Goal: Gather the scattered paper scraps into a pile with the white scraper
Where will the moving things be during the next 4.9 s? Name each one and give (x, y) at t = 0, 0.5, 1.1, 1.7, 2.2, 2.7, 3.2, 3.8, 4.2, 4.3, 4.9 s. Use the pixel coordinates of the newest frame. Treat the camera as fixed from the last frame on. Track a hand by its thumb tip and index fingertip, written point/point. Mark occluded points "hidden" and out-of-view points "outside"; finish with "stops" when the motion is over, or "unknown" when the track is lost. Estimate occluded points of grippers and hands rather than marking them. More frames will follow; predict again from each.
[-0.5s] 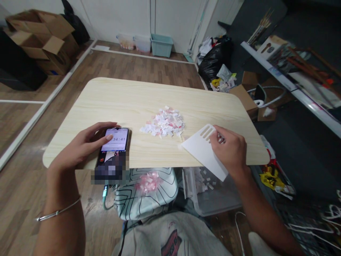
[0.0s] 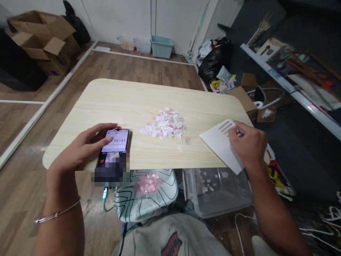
white slotted plastic scraper: (223, 144) (220, 164) (202, 154) (202, 154) (206, 151) (208, 154) (208, 159) (219, 154) (221, 157) (222, 155) (230, 159)
right hand: (231, 126)/(227, 125) (219, 145)/(210, 143) (207, 133)/(201, 130) (209, 135)/(202, 130) (212, 134)/(205, 130) (216, 136)/(208, 132) (214, 140)/(206, 136) (225, 138)/(218, 134) (229, 138)/(224, 134) (230, 138)/(224, 134) (233, 139)/(228, 138)

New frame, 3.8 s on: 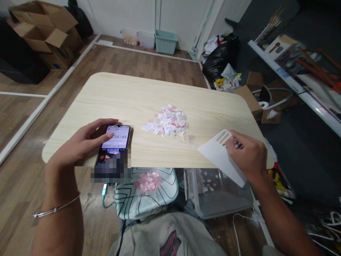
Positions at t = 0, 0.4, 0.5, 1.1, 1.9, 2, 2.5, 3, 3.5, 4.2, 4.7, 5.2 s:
white slotted plastic scraper: (222, 155) (224, 158) (225, 157) (233, 161) (232, 164) (232, 166) (224, 168) (226, 165) (228, 164) (212, 172) (186, 185) (226, 163)
right hand: (229, 139)/(222, 134) (234, 139)/(228, 134) (234, 139)/(228, 134) (238, 140)/(232, 139) (242, 143)/(237, 139) (242, 144)/(237, 141) (231, 145)/(227, 142) (237, 143)/(234, 140) (236, 143)/(233, 140) (218, 148)/(212, 145) (193, 157)/(185, 153) (235, 141)/(233, 138)

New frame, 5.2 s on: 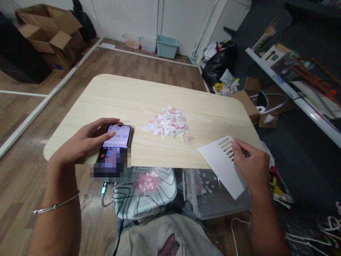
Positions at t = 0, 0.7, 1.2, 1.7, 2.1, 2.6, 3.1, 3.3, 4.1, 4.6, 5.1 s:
white slotted plastic scraper: (224, 164) (240, 185) (227, 157) (209, 154) (210, 156) (214, 158) (214, 164) (209, 164) (191, 169) (189, 182) (218, 169)
right hand: (232, 142)/(230, 140) (236, 159)/(232, 159) (224, 135)/(225, 134) (206, 133)/(207, 132) (207, 134)/(208, 134) (212, 136)/(213, 138) (215, 141)/(215, 140) (211, 141)/(210, 140) (193, 145)/(189, 144) (192, 155)/(187, 153) (220, 145)/(221, 145)

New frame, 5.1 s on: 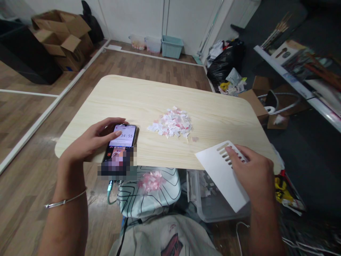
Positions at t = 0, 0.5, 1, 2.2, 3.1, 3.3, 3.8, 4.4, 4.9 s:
white slotted plastic scraper: (224, 172) (204, 171) (186, 183) (222, 156) (224, 154) (227, 157) (238, 166) (226, 161) (222, 159)
right hand: (227, 147)/(227, 147) (208, 146)/(206, 149) (189, 157)/(185, 159) (225, 138)/(221, 142) (225, 142)/(224, 143) (228, 148)/(231, 151) (227, 154)/(253, 169) (223, 144)/(245, 156) (227, 143)/(230, 150)

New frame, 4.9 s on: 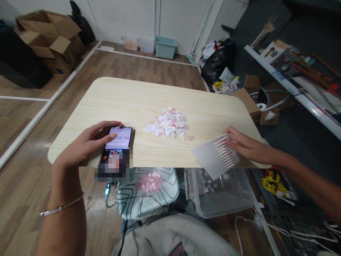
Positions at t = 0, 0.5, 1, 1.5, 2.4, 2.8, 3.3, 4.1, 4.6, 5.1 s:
white slotted plastic scraper: (216, 156) (221, 153) (220, 165) (205, 169) (216, 175) (208, 172) (210, 173) (197, 181) (210, 171) (199, 175)
right hand: (221, 140)/(224, 147) (214, 138)/(219, 136) (211, 146)/(209, 139) (198, 150)/(196, 144) (211, 153)/(215, 150) (205, 150)/(208, 146) (206, 151)/(205, 146) (192, 155)/(193, 152) (205, 149)/(206, 145) (195, 151)/(196, 149)

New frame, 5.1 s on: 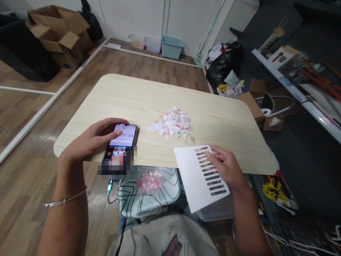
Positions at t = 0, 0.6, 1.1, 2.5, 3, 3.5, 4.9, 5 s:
white slotted plastic scraper: (201, 177) (195, 175) (192, 179) (225, 160) (228, 140) (225, 145) stops
right hand: (199, 153)/(199, 151) (192, 152)/(191, 150) (189, 155)/(188, 154) (219, 142)/(224, 139) (235, 136)/(243, 133) (227, 143)/(226, 145) (218, 149)/(221, 147) (218, 149)/(221, 147)

